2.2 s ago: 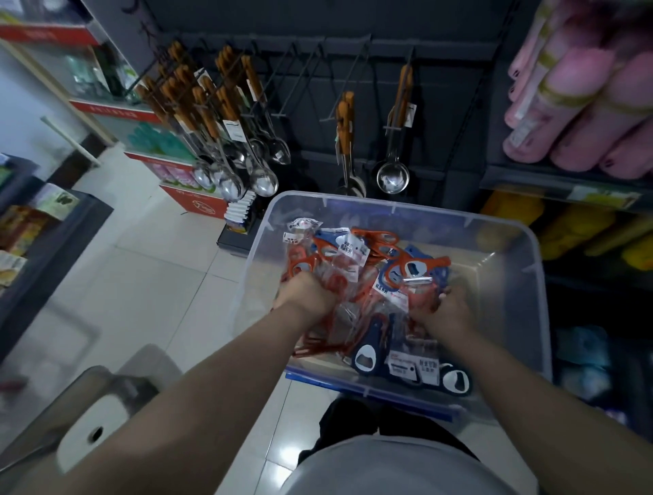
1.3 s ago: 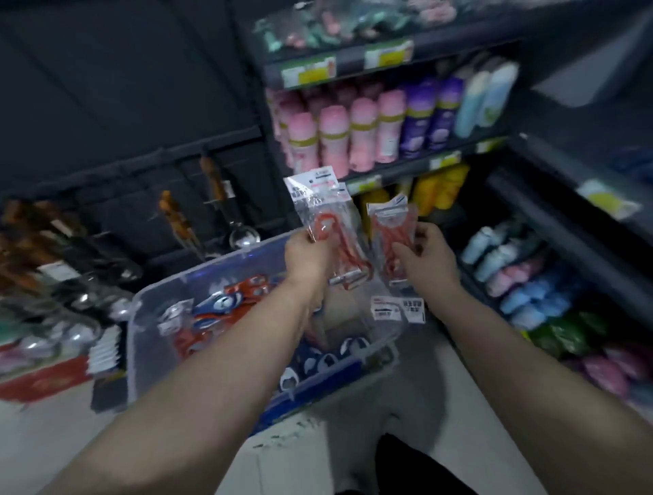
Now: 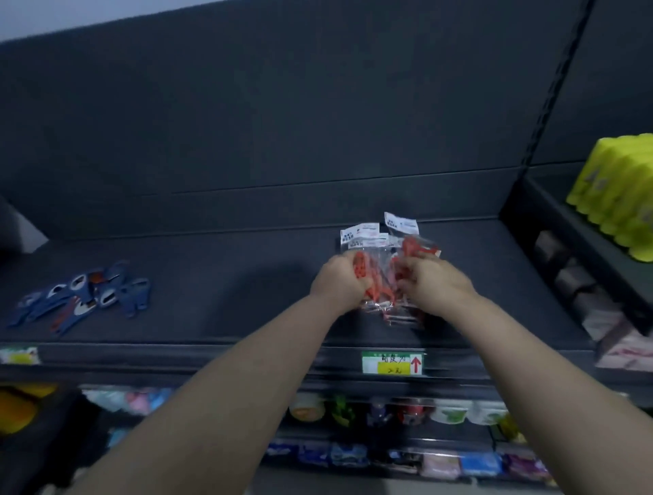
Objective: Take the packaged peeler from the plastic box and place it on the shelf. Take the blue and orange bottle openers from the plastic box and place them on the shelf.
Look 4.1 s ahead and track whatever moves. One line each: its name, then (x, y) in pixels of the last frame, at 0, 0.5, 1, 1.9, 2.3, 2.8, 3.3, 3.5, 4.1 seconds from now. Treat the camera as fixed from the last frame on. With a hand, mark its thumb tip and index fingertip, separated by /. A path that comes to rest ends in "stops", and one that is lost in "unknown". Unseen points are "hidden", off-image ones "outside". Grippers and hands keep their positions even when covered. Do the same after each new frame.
left hand: (368, 278)/(364, 261) (231, 309)/(234, 294) outside unknown
right hand: (399, 278)/(396, 256) (296, 298)/(282, 280) outside outside outside outside outside outside outside

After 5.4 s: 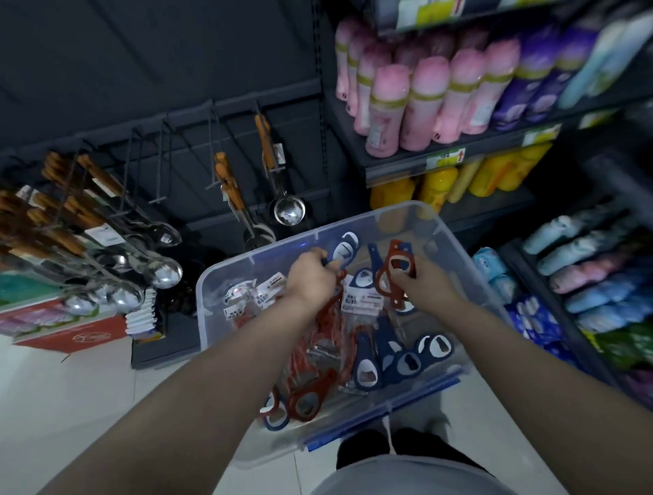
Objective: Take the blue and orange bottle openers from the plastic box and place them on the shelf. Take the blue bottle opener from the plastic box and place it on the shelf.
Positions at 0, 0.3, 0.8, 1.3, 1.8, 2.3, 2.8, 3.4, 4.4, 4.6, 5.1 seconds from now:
blue bottle openers: (343, 251) (459, 194) outside outside outside stops
orange bottle openers: (396, 272) (481, 225) outside outside outside stops
blue bottle openers: (366, 363) (366, 363) (366, 363) (366, 363) (366, 363) (366, 363) (366, 363) (366, 363) (366, 334) (388, 341) (407, 351)
blue bottle openers: hidden hidden hidden hidden hidden hidden hidden (390, 351) (383, 324) (399, 308) (398, 321)
left hand: (337, 258)/(332, 265) (453, 209)/(450, 217) outside outside outside (647, 228)/(639, 218) (342, 322)/(322, 317) (327, 329)/(326, 327) (373, 327)/(363, 330) (393, 339)/(388, 340) (408, 366)/(394, 360)
right hand: (393, 266)/(395, 265) (508, 221)/(508, 218) outside outside outside outside (449, 301)/(430, 287) (381, 345)/(377, 301) (380, 329)/(376, 317) (398, 309)/(395, 297) (414, 329)/(409, 320)

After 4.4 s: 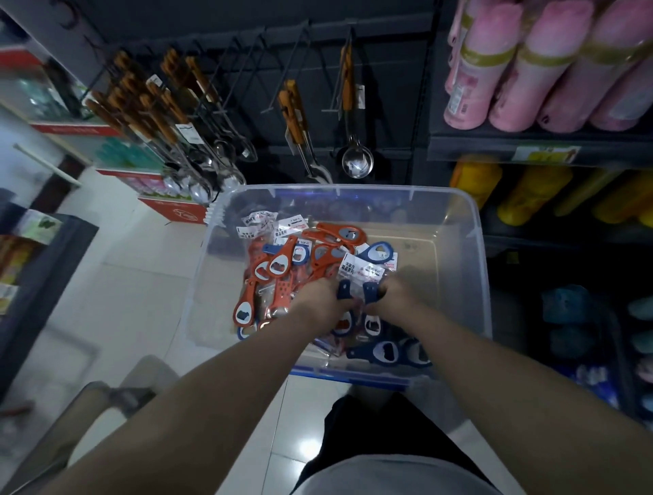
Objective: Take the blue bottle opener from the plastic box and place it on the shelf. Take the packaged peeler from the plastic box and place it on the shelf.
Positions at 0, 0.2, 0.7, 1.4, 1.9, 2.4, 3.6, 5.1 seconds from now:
blue bottle openers: (345, 304) (363, 321) (380, 339) (422, 351) (430, 266) outside outside hidden
blue bottle openers: (372, 304) (400, 297) (394, 309) (466, 281) (543, 295) outside hidden hidden
packaged orange peelers: (357, 276) (357, 276) (357, 276) (357, 276) hidden hidden hidden (341, 305)
left hand: (354, 301)/(348, 299) (368, 321)/(366, 320) (372, 352)/(366, 340) (411, 351)/(415, 340) (431, 259)/(430, 258) outside outside (300, 272)/(297, 264)
right hand: (364, 307)/(369, 295) (395, 298)/(402, 286) (403, 324)/(405, 314) (466, 295)/(480, 264) (542, 310)/(568, 292) unknown

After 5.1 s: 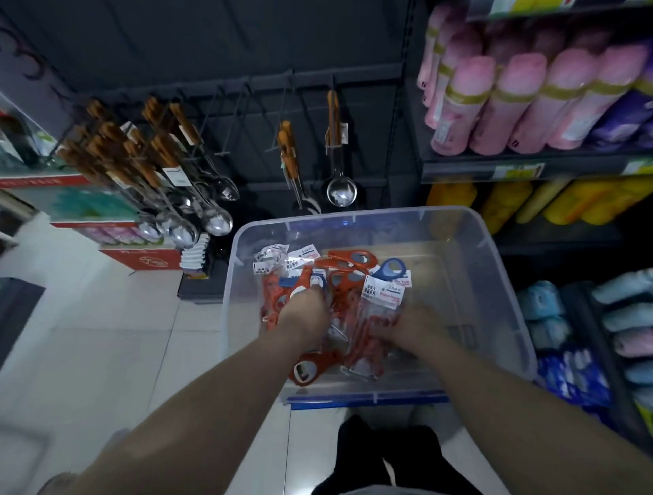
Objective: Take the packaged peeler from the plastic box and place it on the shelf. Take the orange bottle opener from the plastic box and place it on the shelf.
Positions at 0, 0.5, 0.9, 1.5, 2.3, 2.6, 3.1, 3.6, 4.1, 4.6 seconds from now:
packaged orange peelers: (343, 311) (363, 310) (371, 305) (447, 237) hidden hidden hidden hidden hidden hidden
packaged orange peelers: (373, 327) (410, 298) (418, 280) (525, 272) hidden hidden hidden hidden hidden hidden
left hand: (326, 300)/(318, 294) (357, 322)/(325, 301) (363, 314)/(359, 313) (426, 267)/(417, 246) unknown
right hand: (363, 331)/(379, 309) (413, 291)/(413, 282) (430, 283)/(426, 263) (522, 265)/(543, 250) unknown

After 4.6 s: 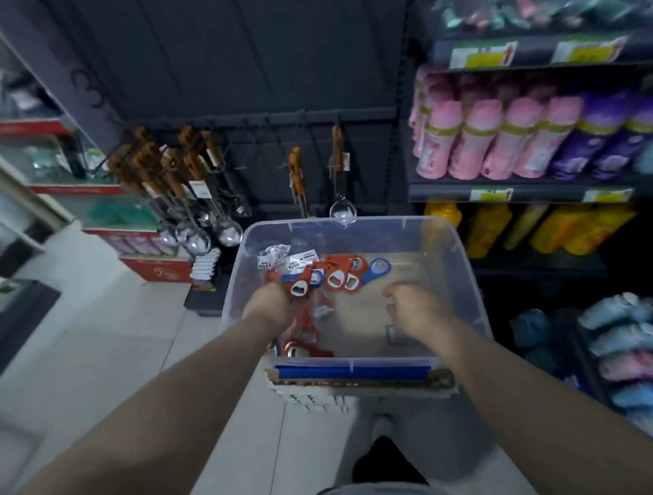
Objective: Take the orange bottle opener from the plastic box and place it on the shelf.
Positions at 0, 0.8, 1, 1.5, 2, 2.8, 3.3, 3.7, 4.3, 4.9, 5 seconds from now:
orange and blue bottle openers: (303, 283) (306, 273) (306, 275) (308, 276) (315, 274) (320, 265) (396, 237) outside outside outside outside
orange bottle openers: (342, 274) (335, 261) (336, 262) (358, 272) (345, 285) (368, 268) (445, 252) outside outside outside outside
left hand: (288, 297)/(287, 300) (299, 277)/(299, 273) (295, 279)/(294, 272) (304, 288)/(290, 278) (306, 287)/(300, 278) (314, 275)/(303, 272) (391, 244)/(391, 246) (651, 253)/(645, 254) outside outside outside
right hand: (390, 301)/(387, 292) (344, 274)/(341, 262) (344, 284)/(344, 252) (364, 282)/(364, 270) (350, 303)/(351, 270) (364, 279)/(369, 270) (441, 259)/(452, 255) outside outside outside outside

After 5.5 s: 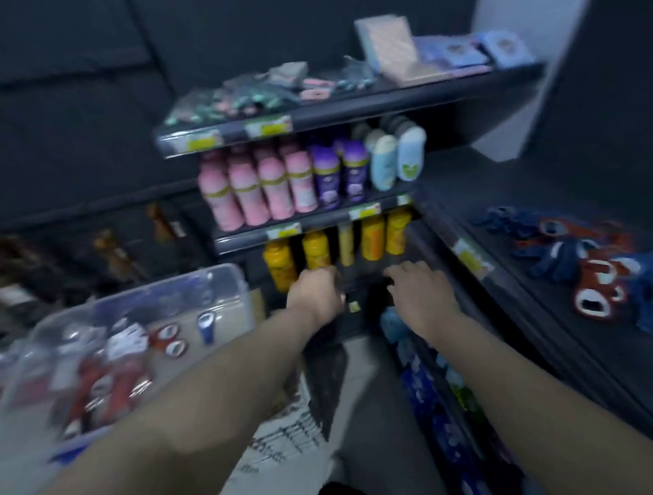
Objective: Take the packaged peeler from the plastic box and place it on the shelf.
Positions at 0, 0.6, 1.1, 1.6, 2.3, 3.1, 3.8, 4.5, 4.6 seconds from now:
orange bottle openers: (117, 433) (117, 433) (117, 433) (116, 432) (128, 368) (113, 332) (393, 261) (624, 231) (617, 239)
orange and blue bottle openers: (170, 341) (170, 341) (157, 340) (174, 341) (199, 329) (189, 328) (453, 263) (646, 265) (640, 266)
left hand: (334, 291)/(338, 283) (86, 380)/(87, 377) (97, 377)/(99, 370) (110, 391)/(120, 385) (121, 366)/(118, 364) (114, 330)/(110, 329) (401, 247)/(397, 249) (615, 231)/(618, 218) (614, 235)/(623, 219)
right hand: (390, 278)/(386, 268) (196, 347)/(194, 341) (152, 348)/(152, 323) (163, 343)/(171, 341) (193, 339)/(192, 329) (180, 335)/(186, 327) (453, 268)/(465, 251) outside outside

